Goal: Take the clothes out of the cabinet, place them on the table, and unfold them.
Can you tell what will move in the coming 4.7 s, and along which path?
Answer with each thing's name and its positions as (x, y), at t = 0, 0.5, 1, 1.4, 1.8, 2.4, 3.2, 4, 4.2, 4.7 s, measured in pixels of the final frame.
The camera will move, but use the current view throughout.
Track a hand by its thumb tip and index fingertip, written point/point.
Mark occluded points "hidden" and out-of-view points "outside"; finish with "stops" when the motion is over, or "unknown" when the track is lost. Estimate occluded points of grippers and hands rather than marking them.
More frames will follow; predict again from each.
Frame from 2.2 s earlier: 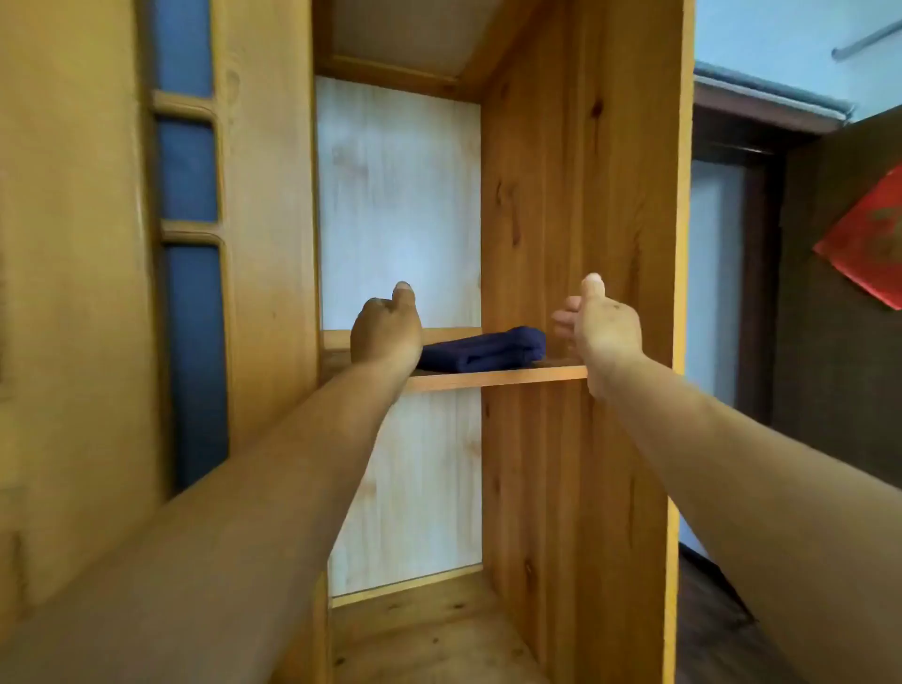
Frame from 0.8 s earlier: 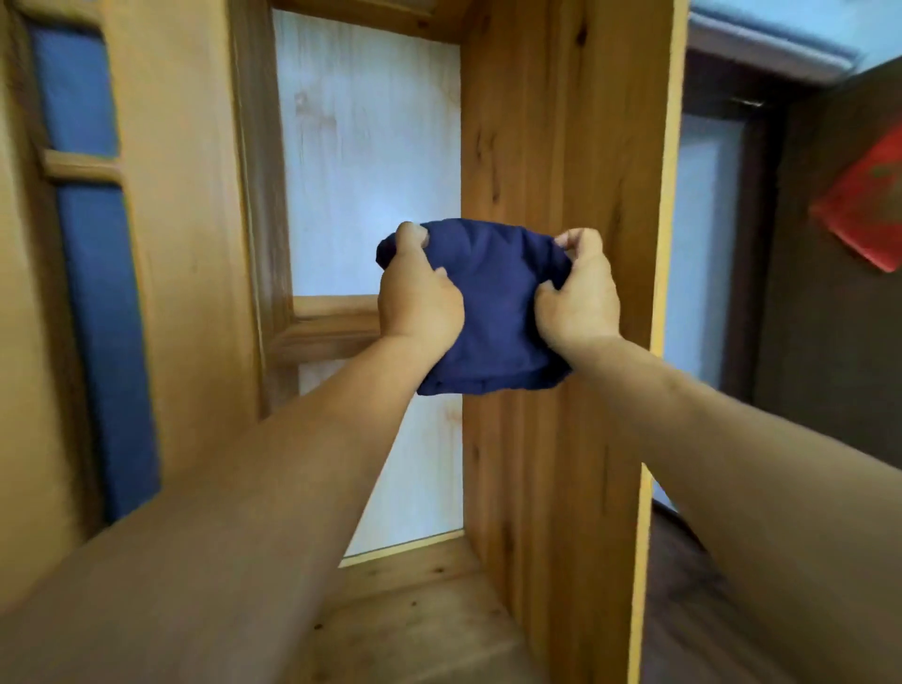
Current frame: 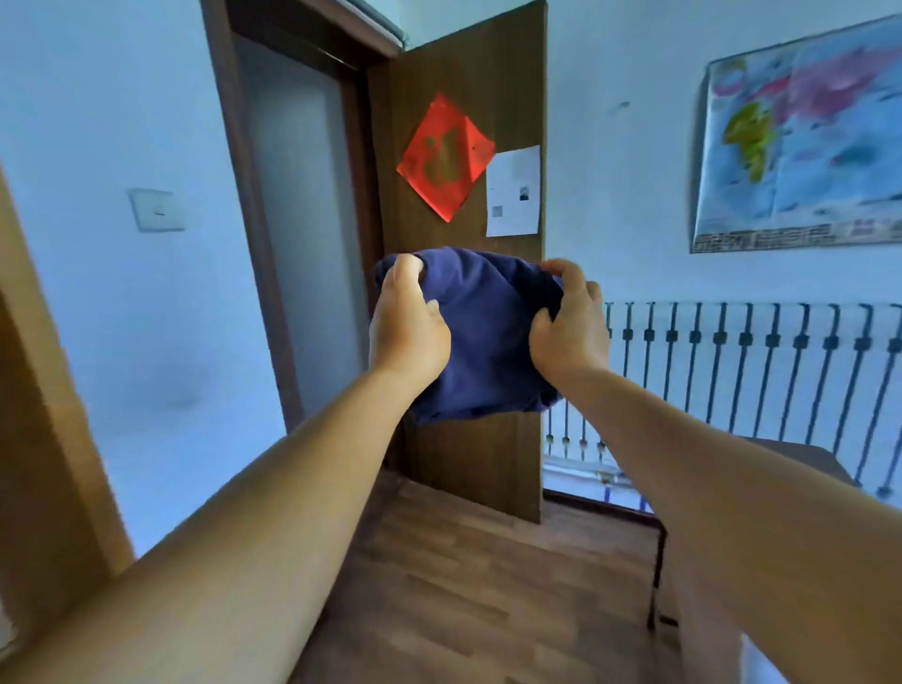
navy blue T-shirt: (482, 333) (624, 361) (691, 398) (802, 481) outside outside outside outside (857, 545) (839, 543)
left hand: (426, 298)/(428, 278) (587, 328)/(581, 309) (659, 364)/(661, 353) (766, 432)/(782, 420) (876, 484)/outside (872, 590)/outside outside outside (884, 488)/(881, 484) (835, 476)/(848, 482)
right hand: (555, 312)/(541, 268) (684, 349)/(676, 317) (741, 398)/(745, 372) (849, 493)/(874, 478) outside outside outside (841, 520)/(859, 521) (793, 487)/(807, 484) (770, 479)/(778, 484)

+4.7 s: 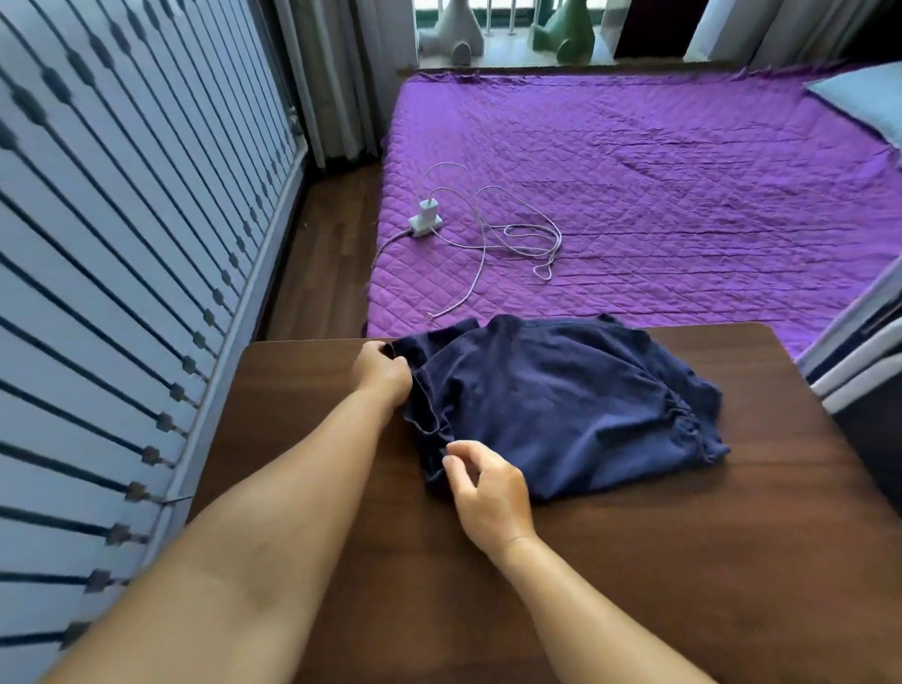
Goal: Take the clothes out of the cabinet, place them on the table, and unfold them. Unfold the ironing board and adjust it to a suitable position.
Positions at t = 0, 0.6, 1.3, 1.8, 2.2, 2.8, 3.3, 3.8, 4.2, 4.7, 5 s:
navy blue T-shirt: (557, 405) (549, 407) (576, 381) (621, 401) (639, 498) (641, 529) (626, 505) (621, 486) (611, 484) stops
left hand: (396, 361)/(388, 350) (449, 384)/(436, 360) (477, 341)/(474, 343) (513, 438)/(536, 427) (492, 612)/(537, 628) (530, 670)/outside (563, 624)/(534, 495) (574, 495)/(530, 416) (578, 466)/(527, 410) (685, 488)/(642, 460) outside/(863, 551)
right hand: (445, 457)/(443, 447) (635, 374)/(648, 359) (665, 318)/(658, 317) (760, 426)/(731, 401) (813, 592)/(788, 603) (747, 596)/(758, 666) (704, 607)/(688, 492) (656, 473)/(669, 395) (661, 444)/(673, 388) (811, 490)/(799, 477) outside

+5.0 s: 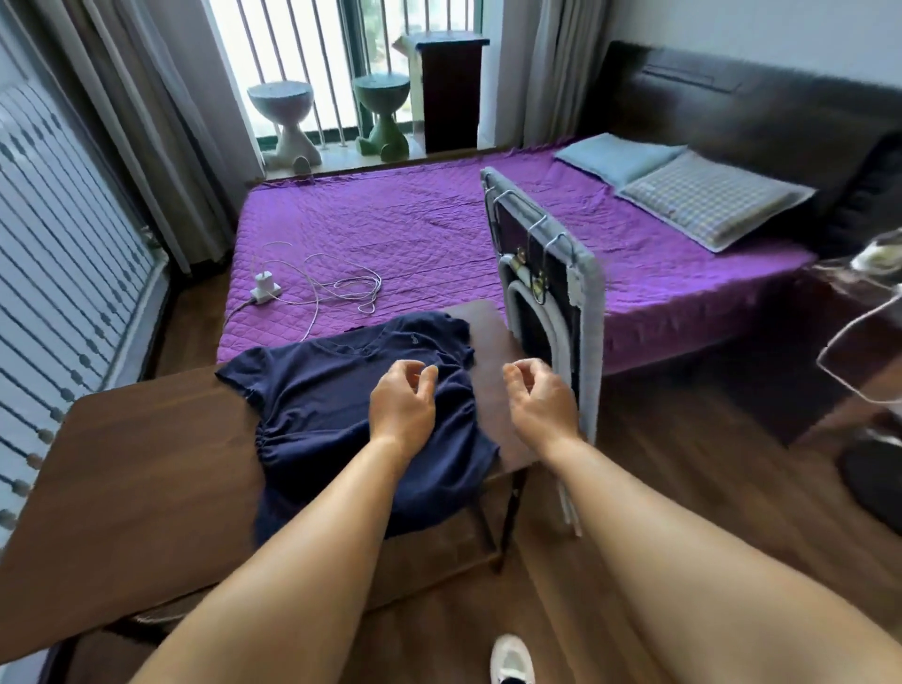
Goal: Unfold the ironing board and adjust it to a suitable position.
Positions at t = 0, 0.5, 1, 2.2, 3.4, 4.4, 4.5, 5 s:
grey folding ironing board: (547, 310) (547, 310) (547, 310) (547, 310) (527, 340) (535, 347) (554, 342) (618, 312)
left hand: (430, 366)/(424, 369) (676, 355)/(669, 361) (773, 298)/(758, 310) (552, 213)/(546, 225) (579, 354)/(580, 395) (593, 363)/(605, 387) (603, 355)/(616, 378) (663, 310)/(654, 346)
right hand: (507, 363)/(508, 372) (754, 368)/(736, 385) (861, 308)/(839, 331) (566, 205)/(564, 225) (533, 305)/(513, 300) (541, 312)/(526, 320) (547, 304)/(537, 310) (598, 266)/(594, 270)

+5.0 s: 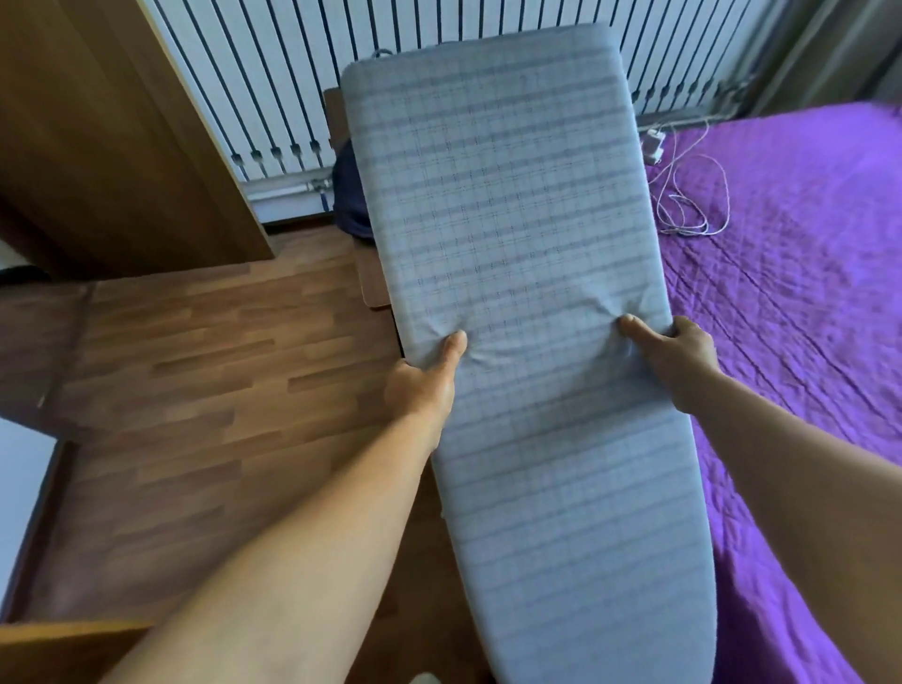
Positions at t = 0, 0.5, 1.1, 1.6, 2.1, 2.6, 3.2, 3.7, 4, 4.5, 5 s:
grey folding ironing board: (543, 360) (564, 353) (578, 366) (637, 461) (639, 539) (710, 564) (773, 616) (757, 586) (751, 587) (849, 499) (889, 532)
left hand: (464, 327)/(445, 355) (478, 356)/(479, 385) (490, 340)/(496, 379) (507, 366)/(521, 398) (561, 433)/(550, 449) (612, 447)/(611, 443) (655, 449)/(664, 449) (651, 438)/(655, 432) (643, 440)/(647, 431) (712, 422)/(734, 419) (728, 439)/(749, 439)
right hand: (619, 314)/(640, 337) (623, 254)/(656, 282) (618, 324)/(667, 306) (584, 453)/(595, 436) (518, 552)/(584, 485) (627, 582)/(638, 496) (619, 589)/(644, 547) (682, 554)/(648, 559) (714, 542)/(715, 558) (797, 557)/(853, 559) (823, 588)/(890, 574)

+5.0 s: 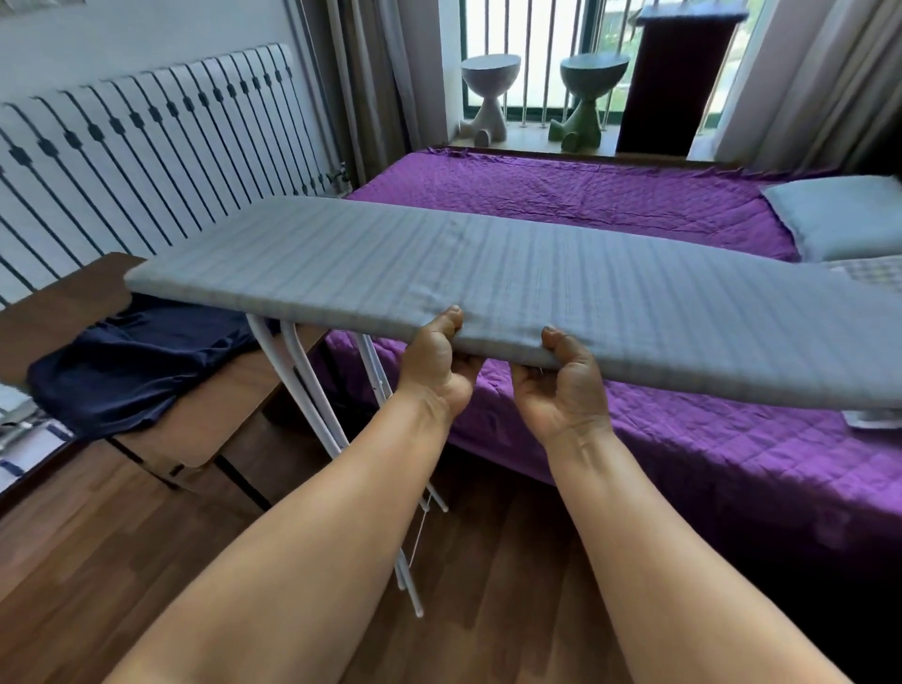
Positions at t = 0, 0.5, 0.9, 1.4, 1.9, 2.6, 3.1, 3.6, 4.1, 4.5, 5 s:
grey folding ironing board: (528, 293) (527, 280) (538, 257) (517, 270) (499, 280) (486, 276) (469, 318) (471, 362) (467, 380) (467, 388) (498, 410)
left hand: (469, 310)/(474, 303) (483, 291)/(482, 283) (489, 263)/(484, 253) (477, 303)/(472, 292) (355, 337)/(378, 317) (322, 353)/(308, 328) (391, 387)/(402, 385) (456, 417)/(465, 410) (468, 428)/(477, 420) (467, 443)/(481, 435) (496, 459)/(512, 455)
right hand: (532, 328)/(541, 307) (554, 307)/(560, 299) (559, 274)/(560, 275) (545, 318)/(543, 329) (535, 331)/(534, 334) (519, 349)/(519, 348) (506, 385)/(505, 396) (501, 411)/(500, 417) (500, 423)/(492, 425) (495, 426)/(490, 433) (531, 456)/(530, 472)

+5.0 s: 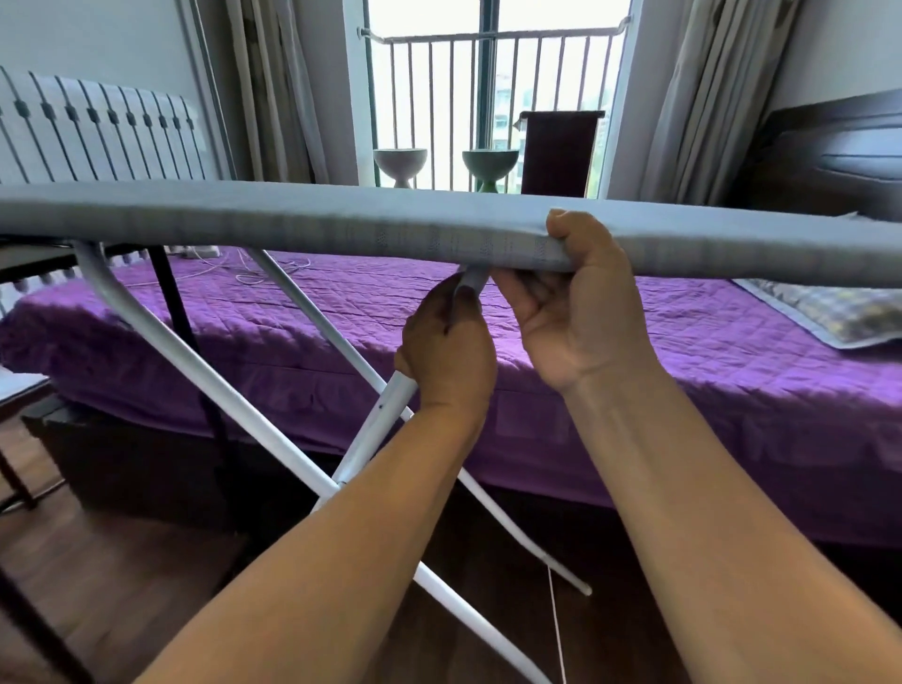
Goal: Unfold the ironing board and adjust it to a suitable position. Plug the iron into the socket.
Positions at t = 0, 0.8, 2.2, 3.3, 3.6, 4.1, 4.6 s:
grey folding ironing board: (458, 228) (588, 248) (596, 169) (565, 191) (417, 454) stops
left hand: (465, 286)/(493, 272) (583, 317)/(588, 292) (475, 244)/(489, 272) (529, 219)/(514, 291) (822, 185)/(848, 229) outside outside
right hand: (535, 217)/(543, 223) (710, 242)/(678, 252) (745, 258)/(733, 253) (798, 232)/(758, 311) outside outside outside

